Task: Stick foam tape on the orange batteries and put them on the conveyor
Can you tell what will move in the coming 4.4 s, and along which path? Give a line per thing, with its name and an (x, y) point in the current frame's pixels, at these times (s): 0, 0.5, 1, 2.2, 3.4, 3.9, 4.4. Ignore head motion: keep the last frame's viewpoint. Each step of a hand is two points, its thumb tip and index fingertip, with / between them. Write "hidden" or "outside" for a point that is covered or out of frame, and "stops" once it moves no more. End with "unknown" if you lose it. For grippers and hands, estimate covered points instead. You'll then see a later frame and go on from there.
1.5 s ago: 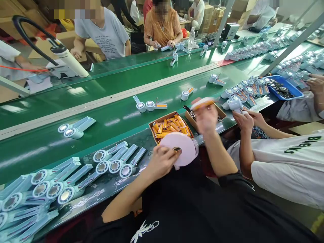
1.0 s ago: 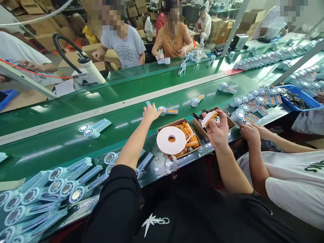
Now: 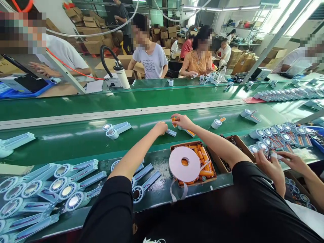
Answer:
white foam tape roll: (184, 163) (184, 163) (184, 163) (168, 167) (187, 162) stops
orange battery: (175, 121) (173, 129) (191, 130) stops
orange battery: hidden hidden hidden (211, 180) (231, 155) (239, 146) (174, 126)
light blue fan housing: (167, 130) (170, 130) (182, 134) stops
light blue fan housing: (117, 131) (117, 131) (117, 131) (117, 131) (117, 131) (150, 129) (169, 134)
left hand: (168, 133)/(166, 130) (171, 128)/(170, 126) (177, 145)/(178, 137) (167, 184)/(176, 177) (183, 185)/(190, 166) (155, 131)/(154, 127) (171, 133)/(170, 130)
right hand: (172, 123)/(171, 118) (173, 133)/(171, 129) (196, 132)/(192, 127) (203, 171)/(202, 159) (233, 151)/(236, 142) (236, 144)/(240, 138) (173, 129)/(172, 124)

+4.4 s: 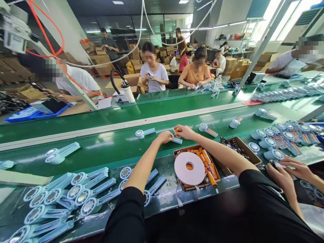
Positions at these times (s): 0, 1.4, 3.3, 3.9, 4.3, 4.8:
white foam tape roll: (189, 167) (189, 167) (164, 167) (175, 171) (173, 167) (180, 173)
orange battery: (176, 132) (182, 135) (202, 137) stops
orange battery: hidden hidden (207, 175) (205, 166) (197, 167) (205, 167)
light blue fan housing: (172, 139) (178, 134) (198, 136) stops
light blue fan housing: (144, 133) (149, 134) (156, 163) stops
left hand: (175, 139)/(174, 137) (157, 136)/(154, 132) (173, 183)/(166, 169) (171, 187)/(179, 175) (170, 183)/(178, 172) (191, 193)/(182, 173)
right hand: (176, 134)/(175, 130) (187, 136)/(183, 134) (208, 178)/(209, 171) (203, 173)/(205, 164) (197, 178)/(194, 161) (203, 169)/(209, 157)

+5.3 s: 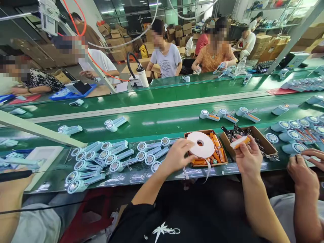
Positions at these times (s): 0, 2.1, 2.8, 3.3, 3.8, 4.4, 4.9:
white foam tape roll: (200, 144) (201, 143) (198, 144) (171, 139) (170, 146) (182, 152) (189, 145)
orange battery: (240, 142) hidden (203, 121) stops
light blue fan housing: (168, 142) (180, 121) (199, 120) stops
left hand: (195, 155)/(193, 142) (186, 120)/(184, 119) (198, 141)/(200, 131) (177, 153)/(175, 140) (174, 160)/(174, 148) (176, 161)/(185, 154) (183, 156)/(189, 148)
right hand: (241, 143)/(245, 135) (185, 128)/(185, 125) (213, 124)/(208, 122) (194, 188)/(192, 186) (209, 148)/(205, 145) (200, 151)/(202, 149) (207, 148)/(209, 138)

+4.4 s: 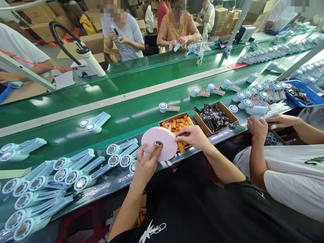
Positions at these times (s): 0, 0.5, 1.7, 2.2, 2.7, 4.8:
white foam tape roll: (159, 144) (164, 135) (178, 132) (178, 132) (178, 132) (164, 132)
orange battery: (180, 137) (181, 129) hidden hidden (154, 103) (164, 111)
light blue fan housing: (120, 147) (120, 147) (120, 151) (141, 120) (145, 114) (158, 111)
left hand: (152, 156)/(160, 147) (159, 149)/(163, 139) (126, 145)/(129, 143) (142, 124)/(143, 123) (150, 112)/(150, 113) (167, 148)/(163, 135)
right hand: (173, 140)/(176, 137) (180, 134)/(182, 124) unknown

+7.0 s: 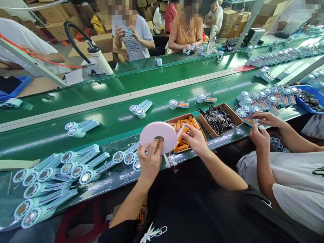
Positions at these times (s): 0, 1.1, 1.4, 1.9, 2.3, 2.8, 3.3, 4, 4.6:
white foam tape roll: (158, 138) (176, 131) (176, 131) (176, 131) (165, 133) (149, 138) (156, 143) (153, 140) (174, 131)
orange battery: (182, 132) (176, 104) (157, 110) (174, 106) (194, 101) stops
orange battery: hidden hidden hidden hidden hidden hidden hidden (172, 132) (211, 95)
light blue fan housing: (144, 109) (154, 115) (156, 114) (158, 112) (190, 101) stops
left hand: (158, 151)/(163, 139) (154, 115)/(154, 116) (155, 109)/(155, 111) (159, 104)/(158, 104) (166, 147)/(168, 136) (156, 152)/(150, 141) (163, 160)/(157, 144) (158, 153)/(158, 143) (175, 150)/(176, 135)
right hand: (179, 135)/(178, 125) (175, 105)/(174, 97) (156, 111)/(154, 108) (160, 115)/(159, 114) (186, 119)/(182, 118) (176, 171)/(175, 166) unknown

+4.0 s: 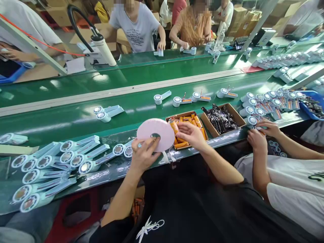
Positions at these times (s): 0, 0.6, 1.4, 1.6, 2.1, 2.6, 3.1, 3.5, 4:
white foam tape roll: (155, 135) (176, 128) (179, 123) stops
orange battery: (175, 128) (218, 92) (179, 96) (169, 99) (172, 101) (178, 106) stops
light blue fan housing: (162, 97) (162, 97) (166, 102) (166, 102) (167, 101) (173, 104) stops
white tape backing strip: hidden hidden hidden hidden hidden (177, 156) (177, 153) (173, 169) (135, 199)
left hand: (158, 149)/(159, 138) (176, 147)/(178, 132) (165, 104)/(164, 103) (166, 102)/(164, 100) (169, 100)/(166, 99) (168, 133)/(168, 134) (171, 158)/(173, 159) (161, 189)/(162, 195) (112, 235)/(109, 239)
right hand: (176, 135)/(174, 125) (218, 94)/(223, 83) (175, 96)/(176, 92) (167, 100)/(166, 96) (170, 107)/(169, 105) (191, 138)/(189, 134) (193, 139)/(191, 139) (192, 132)/(190, 132) (192, 132)/(191, 132)

